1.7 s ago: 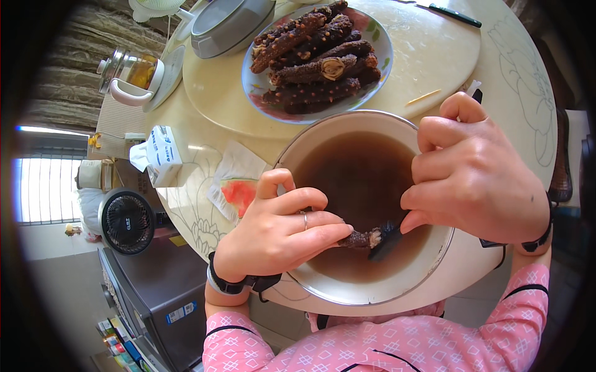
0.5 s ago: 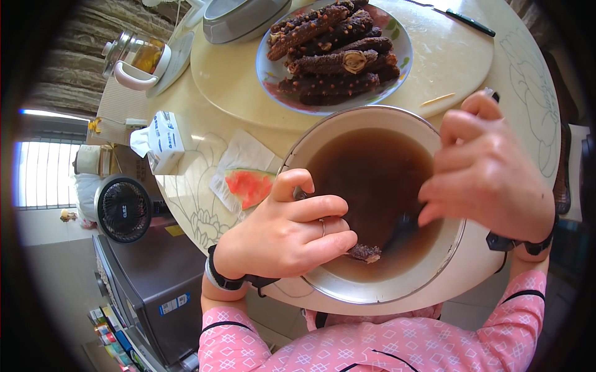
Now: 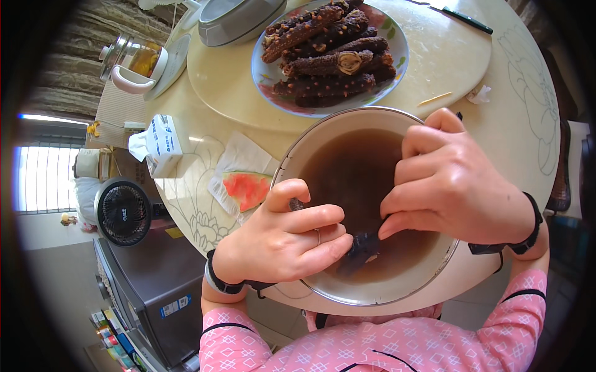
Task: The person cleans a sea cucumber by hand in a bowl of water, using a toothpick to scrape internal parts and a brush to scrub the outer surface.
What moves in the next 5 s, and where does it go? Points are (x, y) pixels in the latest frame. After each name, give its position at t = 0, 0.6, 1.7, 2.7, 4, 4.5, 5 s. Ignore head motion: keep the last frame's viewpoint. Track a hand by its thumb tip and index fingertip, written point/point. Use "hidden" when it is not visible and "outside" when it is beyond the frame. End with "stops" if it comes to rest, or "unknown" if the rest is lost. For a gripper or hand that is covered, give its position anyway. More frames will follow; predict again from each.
dark brown sea cucumber: (359, 248) (358, 248) (354, 248) (356, 247) (350, 256) (327, 217) (345, 211)
black scrubbing brush: (371, 242) (370, 245) (404, 203) (372, 241) (378, 240) (388, 202) (391, 211)
left hand: (328, 244)/(341, 240) (328, 247)/(338, 239) (327, 238)/(339, 242) (332, 240)/(339, 242) (331, 245)/(340, 241) (312, 231)/(321, 232) (317, 219)/(308, 224)
right hand: (397, 233)/(405, 211) (397, 237)/(403, 215) (427, 205)/(433, 183) (399, 231)/(406, 209) (411, 234)/(414, 212) (415, 207)/(423, 185) (411, 216)/(421, 198)

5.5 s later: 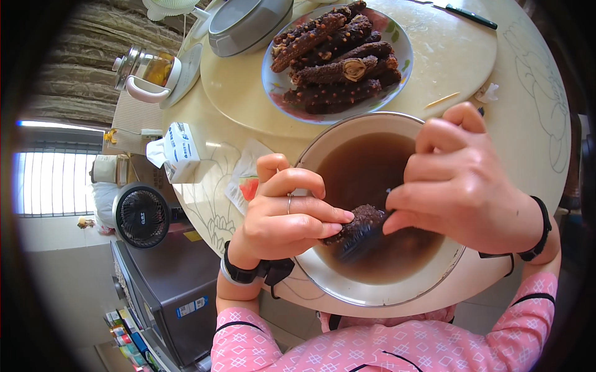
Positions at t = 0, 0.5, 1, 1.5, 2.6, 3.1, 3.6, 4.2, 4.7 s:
dark brown sea cucumber: (359, 223) (361, 225) (359, 221) (357, 222) (357, 216) (355, 213) (346, 232) (350, 232) (350, 235)
black scrubbing brush: (372, 235) (371, 237) (368, 228) (380, 235) (407, 209) (398, 200) (409, 225) (369, 235) (370, 236)
left hand: (336, 223)/(327, 232) (340, 225)/(328, 236) (338, 224)/(328, 233) (337, 223)/(328, 232) (335, 216)/(325, 225) (325, 213)/(324, 220) (315, 225)/(315, 219) (326, 237)/(349, 225) (335, 234)/(345, 223)
right hand: (399, 228)/(405, 204) (396, 229)/(403, 206) (398, 226)/(405, 201) (407, 228)/(416, 209) (431, 207)/(437, 188) (425, 205)/(433, 184) (437, 220)/(444, 201) (395, 226)/(403, 209) (402, 227)/(409, 206)

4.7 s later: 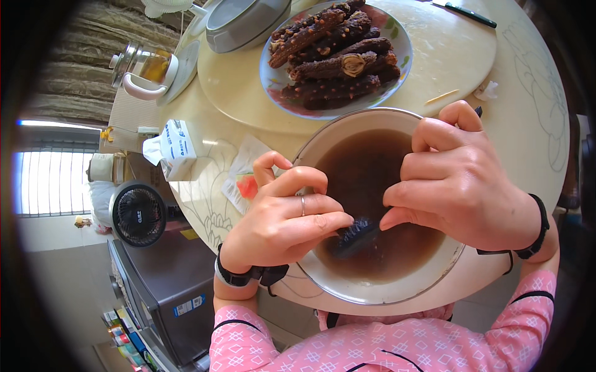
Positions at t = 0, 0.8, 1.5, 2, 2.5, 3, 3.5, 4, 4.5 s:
dark brown sea cucumber: (348, 232) (351, 223) (352, 253) (356, 243) (358, 244) (354, 242) (356, 243) (358, 234) (357, 234)
black scrubbing brush: (368, 232) (411, 212) (372, 230) (373, 212) (350, 249) (374, 243) (352, 247) (392, 233) (403, 236)
left hand: (333, 231)/(343, 220) (328, 222)/(336, 207) (319, 239)/(348, 231) (327, 237)/(340, 230) (325, 239)/(338, 234) (327, 240)/(339, 235) (329, 240)/(339, 234) (329, 238)/(341, 229) (335, 240)/(345, 221)
right hand: (400, 224)/(407, 202) (427, 208)/(441, 192) (398, 218)/(405, 202) (405, 209)/(412, 185) (387, 238)/(392, 217) (399, 239)/(401, 218) (395, 237)/(399, 215) (423, 227)/(424, 205) (432, 227)/(434, 203)

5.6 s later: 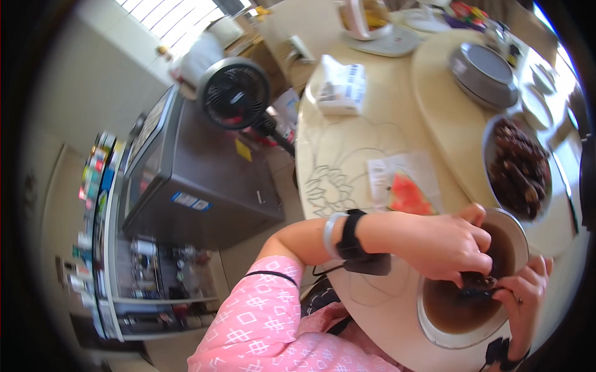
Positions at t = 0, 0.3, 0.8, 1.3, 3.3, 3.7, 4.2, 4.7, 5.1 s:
dark brown sea cucumber: (477, 282) (474, 281) (468, 279) (463, 277) (474, 277) (477, 278) (472, 280) (476, 269) (477, 267)
black scrubbing brush: (487, 292) (494, 276) (510, 273) (489, 285) hidden hidden hidden hidden hidden
left hand: (458, 286)/(464, 278) (469, 275)/(465, 273) (464, 279)/(466, 275) (446, 269)/(456, 266) (441, 270)/(460, 282) (452, 274)/(473, 280) (462, 288)/(471, 270) (458, 279)/(464, 282) (446, 287)/(448, 289)
right hand: (488, 299)/(502, 287) (504, 276)/(509, 269) (510, 276)/(512, 270) (498, 288)/(508, 285) (479, 292)/(488, 278) (469, 285)/(481, 275) (476, 282)/(486, 276) (476, 279)/(487, 276) (481, 290)/(486, 285)

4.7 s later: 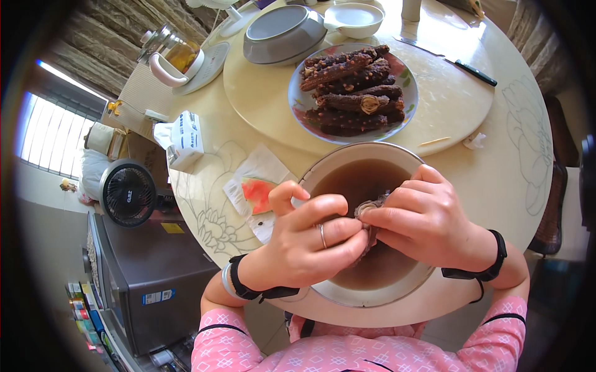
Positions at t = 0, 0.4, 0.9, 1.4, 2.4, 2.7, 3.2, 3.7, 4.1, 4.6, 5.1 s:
dark brown sea cucumber: (369, 219) (367, 218) (371, 214) (370, 219) (376, 227) (374, 209) (371, 210) (372, 201) (377, 208) (381, 261) (382, 261)
left hand: (358, 239)/(358, 242) (341, 257)/(347, 256) (344, 268)/(341, 272) (346, 237)/(350, 230) (350, 239)/(352, 232) (356, 241)/(352, 239) (351, 266)/(348, 268) (357, 255)/(372, 250) (354, 229)/(369, 214) (360, 243)/(360, 233) (357, 236)/(354, 225)
right hand: (379, 228)/(386, 219) (390, 235)/(388, 229) (392, 230)/(391, 227) (394, 224)/(387, 217) (396, 233)/(388, 225) (392, 233)/(384, 228) (395, 228)/(387, 221) (398, 227)/(386, 215) (396, 233)/(387, 227) (401, 252)/(394, 258) (406, 253)/(405, 276)

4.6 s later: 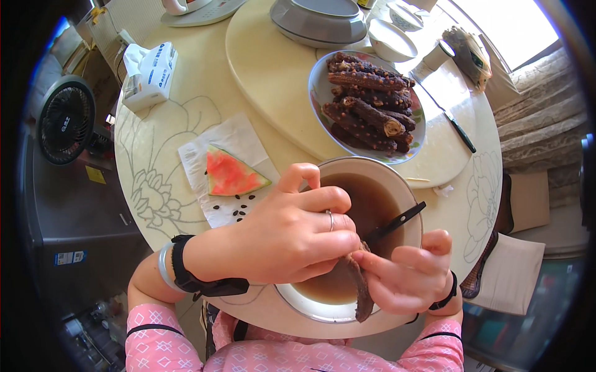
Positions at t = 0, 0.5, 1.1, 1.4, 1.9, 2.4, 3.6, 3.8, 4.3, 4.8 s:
dark brown sea cucumber: (359, 279) (359, 279) (363, 272) (355, 272) (346, 264) (370, 223) (393, 216) (395, 218) (413, 163) (369, 101)
left hand: (336, 257)/(346, 248) (334, 249)/(341, 239) (326, 244)/(330, 240) (332, 241)/(337, 235) (324, 234)/(328, 234) (317, 235)/(318, 228) (334, 238)/(337, 230) (334, 233)/(339, 227) (338, 220)/(354, 171) (332, 222)/(355, 183)
right hand: (376, 272)/(375, 278) (377, 274)/(381, 296) (389, 275)/(400, 292) (380, 279)/(387, 291) (377, 273)/(380, 281) (369, 232)/(381, 229) (389, 228)/(414, 218) (389, 230)/(408, 212) (430, 173)/(439, 164) (400, 116)/(408, 104)

